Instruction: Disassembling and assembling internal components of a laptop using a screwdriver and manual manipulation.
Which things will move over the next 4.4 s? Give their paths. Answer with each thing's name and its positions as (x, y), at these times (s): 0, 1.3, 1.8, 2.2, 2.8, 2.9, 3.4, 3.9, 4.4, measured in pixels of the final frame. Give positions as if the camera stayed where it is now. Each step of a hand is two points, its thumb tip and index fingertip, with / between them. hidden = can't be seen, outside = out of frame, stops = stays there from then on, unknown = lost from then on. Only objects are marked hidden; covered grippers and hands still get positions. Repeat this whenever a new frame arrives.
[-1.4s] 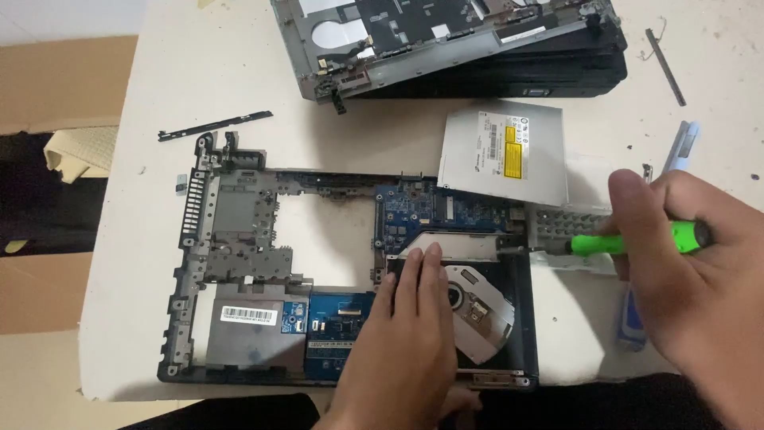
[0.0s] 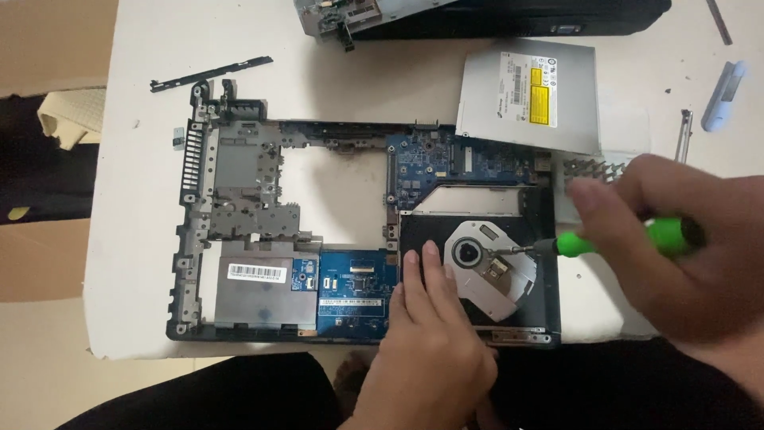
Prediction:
green-handled precision screwdriver: (591, 242) (562, 219) (562, 236) (550, 244) (544, 223) (548, 207) (568, 253) (581, 229) (540, 234)
left hand: (443, 311)/(451, 265) (491, 341)/(443, 251) (489, 346)/(443, 254) (468, 345)/(430, 300) (494, 231)/(538, 236) (517, 227)/(508, 225) (552, 281)/(552, 267) (553, 279)/(525, 252) (511, 252)/(531, 230)
right hand: (572, 188)/(606, 238) (559, 249)/(547, 192) (567, 268)/(593, 228) (599, 254)/(547, 264) (464, 206)/(504, 157) (486, 197)/(537, 151) (596, 277)/(590, 258) (538, 264)/(557, 230) (557, 261)/(521, 255)

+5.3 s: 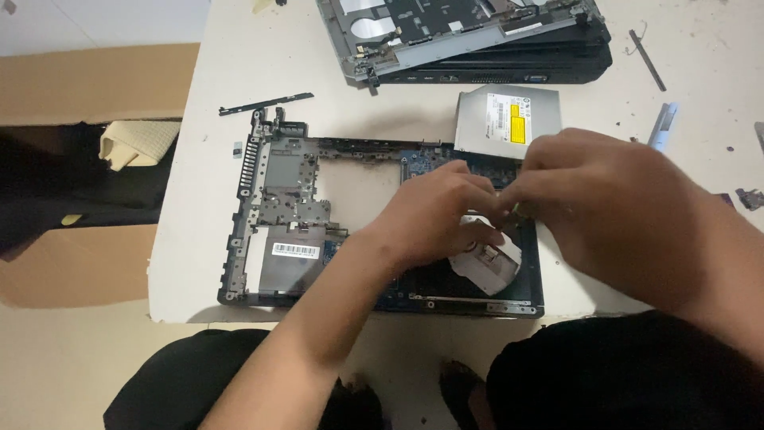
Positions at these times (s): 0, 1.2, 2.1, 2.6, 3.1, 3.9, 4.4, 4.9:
green-handled precision screwdriver: (523, 215) (547, 220) (723, 180) outside outside (665, 172) stops
blue-handled screwdriver: (641, 210) (641, 210) (641, 210) (641, 210) (641, 210) (637, 220) stops
small light-blue plastic stick: (663, 128) (663, 128) (663, 128) (663, 128) (663, 128) (679, 132) (708, 139) (714, 141)
left hand: (495, 242)/(498, 229) (473, 269)/(480, 232) (536, 258)/(534, 242) (568, 261)/(564, 259) (572, 254)/(563, 246) (589, 275)/(575, 241) (584, 266)/(574, 237) (585, 265)/(576, 219)
right hand: (527, 203)/(499, 205) (545, 238)/(531, 226) (744, 186)/(707, 201) outside outside (651, 190)/(655, 187) (650, 187)/(664, 196) (640, 190)/(653, 194)

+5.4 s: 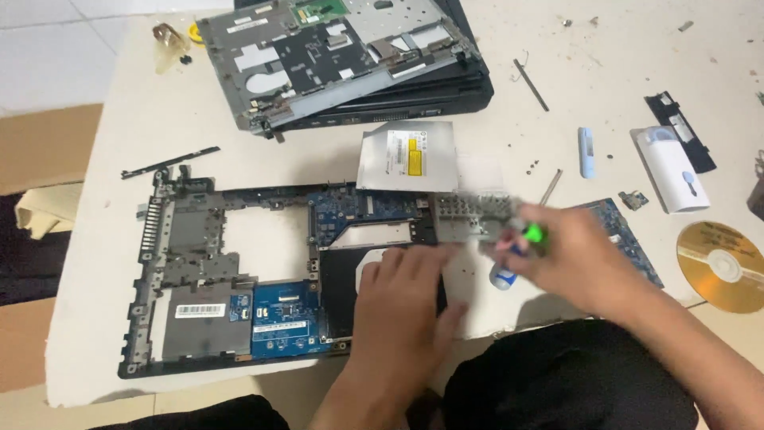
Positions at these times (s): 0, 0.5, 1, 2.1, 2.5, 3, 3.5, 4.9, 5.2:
green-handled precision screwdriver: (528, 232) (519, 222) (551, 171) (502, 235) (694, 217) (676, 232) (662, 280) (694, 313) (695, 309)
left hand: (459, 306)/(456, 251) (421, 415)/(430, 369) (392, 425)/(404, 368) (382, 411)/(400, 363) (384, 393)/(398, 356) (481, 319)/(469, 288) (491, 305)/(470, 263) (468, 239)/(479, 208) (469, 245)/(477, 196)
right hand: (495, 262)/(507, 259) (494, 250)/(497, 244) (522, 199)/(528, 193) (479, 265)/(491, 258) (628, 219)/(663, 232) (620, 229)/(654, 249) (607, 271)/(606, 310) (619, 304)/(658, 335) (618, 302)/(662, 326)

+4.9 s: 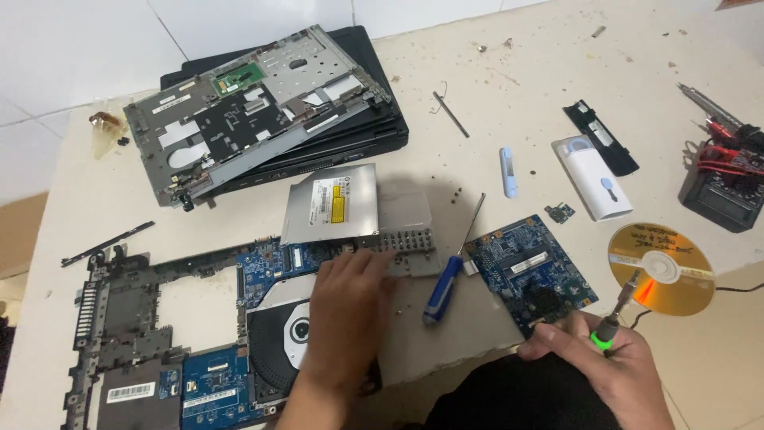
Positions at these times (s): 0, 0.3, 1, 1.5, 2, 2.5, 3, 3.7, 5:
green-handled precision screwdriver: (609, 328) (608, 325) (600, 319) (601, 320) (606, 323) (605, 324) (604, 321) (604, 322) (582, 316)
left hand: (388, 280)/(393, 248) (388, 286)/(385, 238) (378, 283)/(373, 247) (363, 271)/(381, 252) (365, 265)/(385, 243) (377, 334)/(394, 295) (383, 316)/(391, 301) (404, 331)/(424, 313) (398, 326)/(406, 279)
right hand: (542, 326)/(579, 356) (540, 324)/(581, 346) (536, 323)/(557, 350) (535, 320)/(566, 349) (542, 323)/(554, 355) (543, 319)/(528, 330) (544, 320)/(528, 331) (543, 318)/(577, 343) (524, 307)/(547, 344)

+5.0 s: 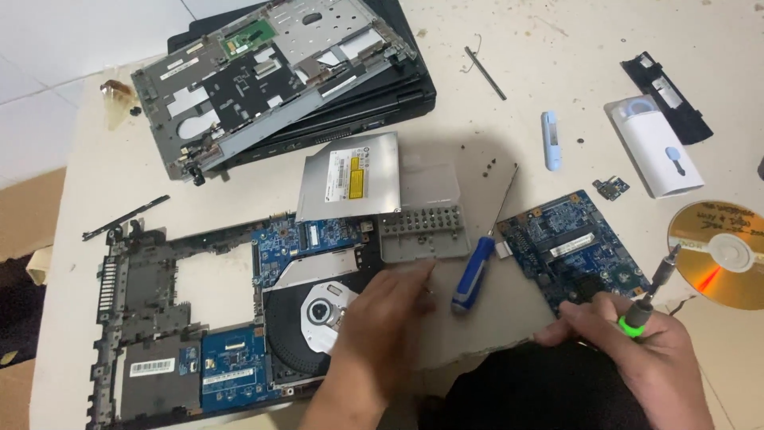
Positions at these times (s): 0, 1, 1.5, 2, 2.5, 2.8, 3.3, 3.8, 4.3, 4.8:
green-handled precision screwdriver: (639, 314) (644, 316) (611, 310) (609, 316) (601, 317) (600, 316) (608, 315) (618, 311) (627, 315) (645, 319)
left hand: (420, 312)/(430, 262) (437, 295)/(435, 267) (456, 247)/(451, 224) (454, 260)/(443, 231) (461, 258)/(453, 233) (436, 236)/(437, 238) (433, 248)/(437, 235) (420, 273)/(410, 274) (402, 284)/(411, 280) (430, 288)/(433, 287)
right hand: (565, 299)/(592, 344) (569, 302)/(584, 343) (549, 301)/(579, 334) (547, 306)/(578, 343) (537, 306)/(567, 342) (541, 304)/(573, 344) (545, 304)/(581, 342) (552, 301)/(573, 339) (559, 299)/(577, 336) (575, 312)/(582, 330)

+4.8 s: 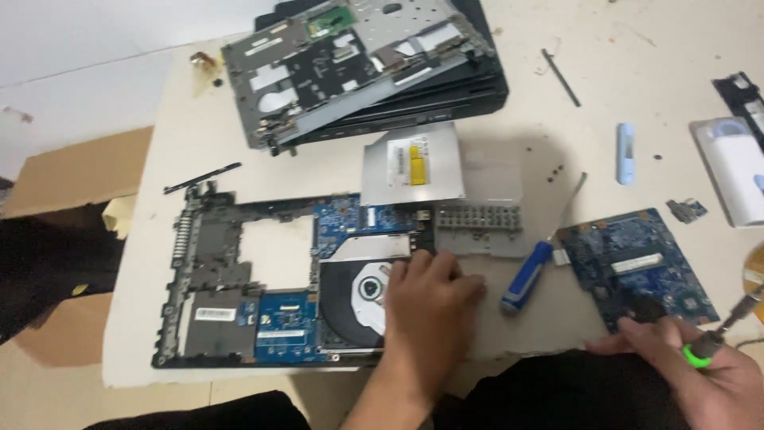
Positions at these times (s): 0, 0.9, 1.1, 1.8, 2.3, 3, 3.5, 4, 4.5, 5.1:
green-handled precision screwdriver: (705, 348) (445, 290) (413, 270) (382, 274) (375, 286) (372, 287) (373, 286) (339, 308) (320, 301) (308, 313)
left hand: (476, 284)/(480, 284) (355, 351)/(334, 275) (354, 358)/(342, 282) (359, 357)/(344, 284) (354, 357)/(340, 285) (355, 356)/(342, 285) (356, 358)/(342, 285) (354, 358)/(341, 285) (353, 358)/(339, 288) (353, 361)/(340, 292)
right hand: (626, 330)/(632, 349) (423, 302)/(427, 274) (386, 289)/(412, 260) (380, 289)/(382, 232) (369, 296)/(377, 258) (366, 298)/(374, 260) (369, 299)/(376, 258) (324, 323)/(329, 281) (320, 317)/(298, 279) (321, 322)/(296, 283)

